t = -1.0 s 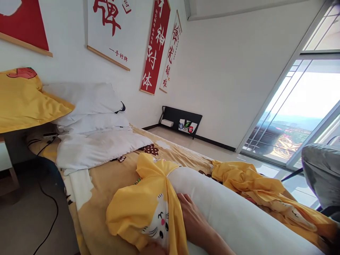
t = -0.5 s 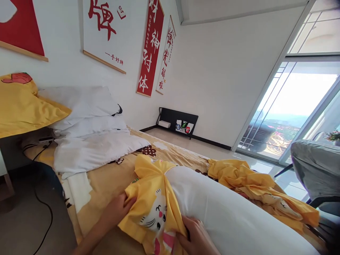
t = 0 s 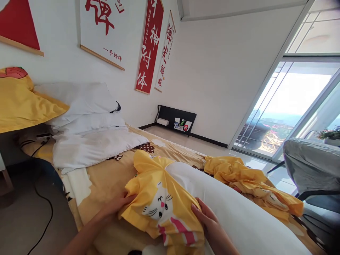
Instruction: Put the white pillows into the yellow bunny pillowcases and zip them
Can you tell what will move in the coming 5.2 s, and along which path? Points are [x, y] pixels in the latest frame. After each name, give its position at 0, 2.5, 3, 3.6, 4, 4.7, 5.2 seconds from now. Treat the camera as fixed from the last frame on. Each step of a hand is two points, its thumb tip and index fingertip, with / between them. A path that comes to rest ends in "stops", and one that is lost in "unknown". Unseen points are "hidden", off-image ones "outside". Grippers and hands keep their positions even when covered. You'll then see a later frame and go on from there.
yellow bunny pillowcase: [159, 202] [146, 163] [159, 165] [146, 157] [141, 154] [158, 164] [160, 159]
white pillow: [234, 212] [245, 218] [252, 224] [252, 229] [249, 232] [285, 238] [278, 230]
right hand: [191, 203]/[187, 199] [231, 177]/[237, 159] [207, 177]/[214, 167] [227, 213]/[225, 178] [205, 206]/[198, 181] [236, 213]/[231, 187] [219, 197]/[223, 192]

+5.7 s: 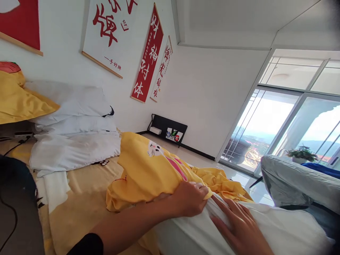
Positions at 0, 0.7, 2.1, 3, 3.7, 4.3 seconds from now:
yellow bunny pillowcase: [149, 172] [155, 182] [169, 192] [167, 186] [160, 184] [169, 190]
white pillow: [236, 230] [238, 218] [285, 237] [270, 220] [262, 217] [259, 215]
left hand: [208, 200]/[204, 196] [165, 216]/[166, 215] [158, 153]/[157, 149] [157, 147]/[156, 151] unknown
right hand: [217, 216]/[214, 199] [173, 164]/[177, 174] [206, 180]/[211, 194] [216, 179]/[218, 191] [167, 152]/[166, 157] [184, 157]/[184, 168]

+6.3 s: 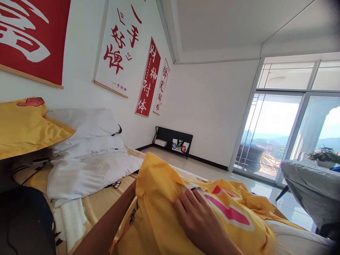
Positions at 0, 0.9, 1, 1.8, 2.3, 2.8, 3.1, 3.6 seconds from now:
yellow bunny pillowcase: [173, 212] [184, 227] [183, 224] [193, 220] [192, 215] [193, 202] [183, 189] [178, 221]
white pillow: [297, 241] outside outside outside outside outside outside outside
right hand: [180, 205]/[181, 212] [200, 190]/[203, 193] [199, 186]/[206, 198] [214, 189]/[222, 202] [223, 194]/[218, 195] [260, 213]/[267, 220] [278, 196]/[278, 205] [236, 217]/[226, 205]

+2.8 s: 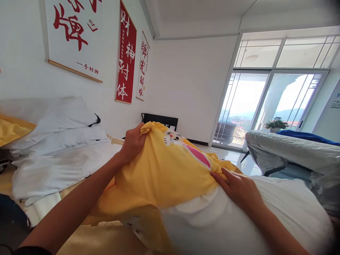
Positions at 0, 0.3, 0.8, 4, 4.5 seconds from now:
yellow bunny pillowcase: [159, 174] [150, 165] [147, 191] [141, 207] [133, 193]
white pillow: [236, 220] [234, 213] [236, 219] [213, 214] [216, 216]
left hand: [147, 130]/[146, 135] [138, 124]/[135, 129] [133, 144]/[131, 147] [139, 245]/[145, 240] [172, 229]/[172, 228]
right hand: [212, 172]/[218, 175] [222, 156]/[224, 163] [196, 178]/[190, 171] [199, 237]/[182, 218] [181, 202]/[176, 204]

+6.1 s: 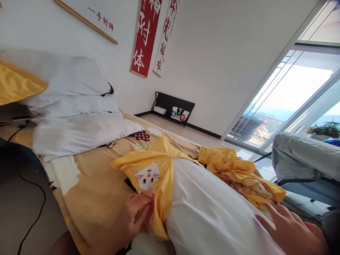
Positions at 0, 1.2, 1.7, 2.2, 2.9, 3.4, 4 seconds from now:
yellow bunny pillowcase: [151, 177] [152, 181] [155, 182] [157, 184] [152, 194] [150, 186] [150, 185]
white pillow: hidden [227, 224] [212, 209] [207, 208] [224, 227] [233, 224] [233, 224]
left hand: [150, 207]/[157, 200] [158, 232]/[150, 240] [149, 188]/[147, 194] [156, 208]/[154, 215] [132, 229]/[134, 230] [132, 174]/[127, 178] [126, 167]/[126, 173]

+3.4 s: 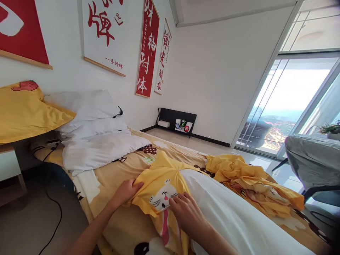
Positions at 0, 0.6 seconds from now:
left hand: [145, 183]/[140, 188] [139, 178]/[139, 184]

